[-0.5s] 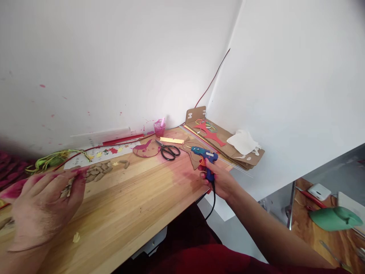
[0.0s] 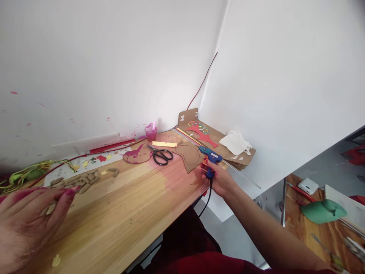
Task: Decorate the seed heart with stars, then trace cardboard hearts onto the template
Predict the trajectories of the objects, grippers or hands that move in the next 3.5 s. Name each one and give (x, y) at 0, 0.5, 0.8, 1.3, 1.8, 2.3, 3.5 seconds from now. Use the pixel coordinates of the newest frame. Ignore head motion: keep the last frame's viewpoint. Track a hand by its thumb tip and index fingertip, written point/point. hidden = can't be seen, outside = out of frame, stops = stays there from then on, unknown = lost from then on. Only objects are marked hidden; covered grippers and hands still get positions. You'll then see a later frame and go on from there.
blue hot glue gun: (212, 158) (212, 158) (209, 158) (203, 164) (176, 158) stops
right hand: (204, 159)/(207, 160) (206, 162)/(207, 161) (205, 161)/(205, 161) (202, 168)/(198, 166) (194, 202)/(190, 180) (242, 168)/(240, 161) (235, 161)/(242, 162)

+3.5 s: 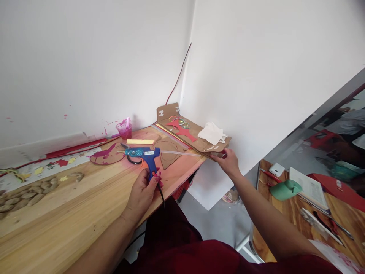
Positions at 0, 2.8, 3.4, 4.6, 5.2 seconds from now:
blue hot glue gun: (147, 155) hidden (175, 118) (88, 140) (40, 156)
long cardboard sheet with white patches: hidden hidden (187, 144) (143, 173) (125, 181)
right hand: (212, 154)/(218, 153) (211, 145)/(210, 144) (216, 145)/(215, 143) (209, 152)/(208, 149) (203, 160)/(203, 158)

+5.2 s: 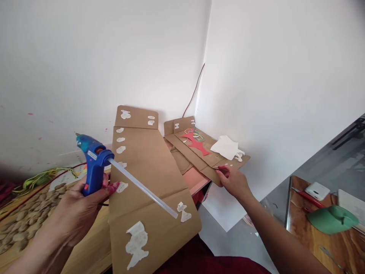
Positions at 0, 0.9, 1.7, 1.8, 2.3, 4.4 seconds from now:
blue hot glue gun: (95, 158) (72, 175) (73, 179) (70, 180) (70, 182) (151, 180)
long cardboard sheet with white patches: (145, 183) (139, 191) (141, 193) (139, 192) (141, 194) (172, 177)
left hand: (121, 184)/(105, 181) (106, 200)/(89, 197) (104, 203)/(87, 205) (105, 204)/(86, 205) (107, 209)/(86, 209) (160, 199)/(156, 187)
right hand: (217, 170)/(217, 169) (191, 152)/(190, 150) (188, 163)/(192, 157) (188, 165)/(192, 158) (187, 165)/(192, 159) (142, 202)/(141, 195)

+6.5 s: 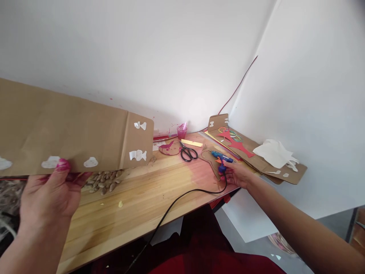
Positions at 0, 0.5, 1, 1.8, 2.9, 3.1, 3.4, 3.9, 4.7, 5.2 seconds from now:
long cardboard sheet with white patches: (60, 131) hidden hidden (78, 132) (132, 133) (124, 143) (110, 150) (102, 153) (113, 163) (113, 163)
right hand: (220, 161)/(220, 167) (218, 161)/(224, 171) (217, 162)/(227, 175) (219, 172)/(223, 183) (213, 181)/(214, 186) (211, 181)/(214, 190) (210, 180)/(211, 186) (222, 171)/(222, 180) (212, 162)/(219, 169) (223, 165)/(224, 168)

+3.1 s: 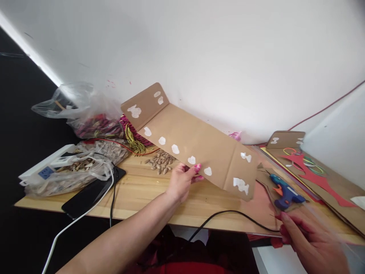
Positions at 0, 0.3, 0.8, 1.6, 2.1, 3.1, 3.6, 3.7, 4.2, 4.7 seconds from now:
blue hot glue gun: (287, 193) (287, 193) (287, 193) (289, 192) (296, 193) (322, 206) (332, 205) (335, 207) (338, 207) (342, 208)
long cardboard sheet with white patches: (189, 142) (176, 144) (168, 145) (171, 155) stops
pink-stained cardboard heart template: (222, 156) (222, 156) (222, 156) (222, 156) (222, 156) (220, 151) (218, 150) (219, 149) (245, 146) (269, 179)
left hand: (205, 165)/(197, 164) (192, 165)/(185, 164) (188, 175)/(186, 173) (207, 199)/(199, 204) (240, 200)/(232, 206) (222, 151)/(218, 148) (222, 150)/(217, 148) (224, 145)/(220, 143) (248, 141)/(243, 140) (273, 173)/(266, 173)
right hand: (280, 214)/(280, 226) (279, 212)/(275, 219) (299, 209)/(294, 220) (279, 190)/(286, 204) (295, 202)/(295, 206) (321, 220)/(331, 233) (329, 220)/(330, 227) (329, 221)/(332, 230) (333, 222)/(334, 231) (335, 222)/(332, 228)

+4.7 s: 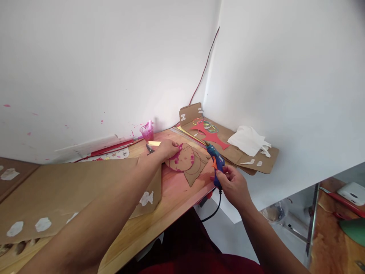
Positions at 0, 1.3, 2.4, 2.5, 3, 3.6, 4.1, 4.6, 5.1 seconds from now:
blue hot glue gun: (216, 158) (219, 158) (202, 161) (202, 160) (200, 159) (193, 162) stops
cardboard piece with traced heart outline: (194, 166) (194, 166) (194, 166) (194, 166) (136, 169) (138, 171) (88, 166) (69, 169) (76, 166)
pink-stained cardboard heart template: (181, 157) (169, 154) (191, 159) (190, 159) (190, 159) (190, 159) (190, 159) hidden hidden
left hand: (184, 149)/(179, 152) (171, 148)/(169, 150) (183, 162)/(178, 143) (182, 161)/(177, 143) (121, 161)/(113, 154) (125, 172)/(117, 167) (72, 171)/(63, 173) (62, 184)/(50, 179) (64, 184)/(53, 182)
right hand: (215, 171)/(216, 175) (220, 170)/(223, 176) (203, 168)/(206, 168) (203, 167)/(206, 168) (201, 166)/(206, 166) (151, 183)/(156, 182) (149, 181)/(152, 175) (149, 155)/(156, 160) (150, 154)/(156, 155)

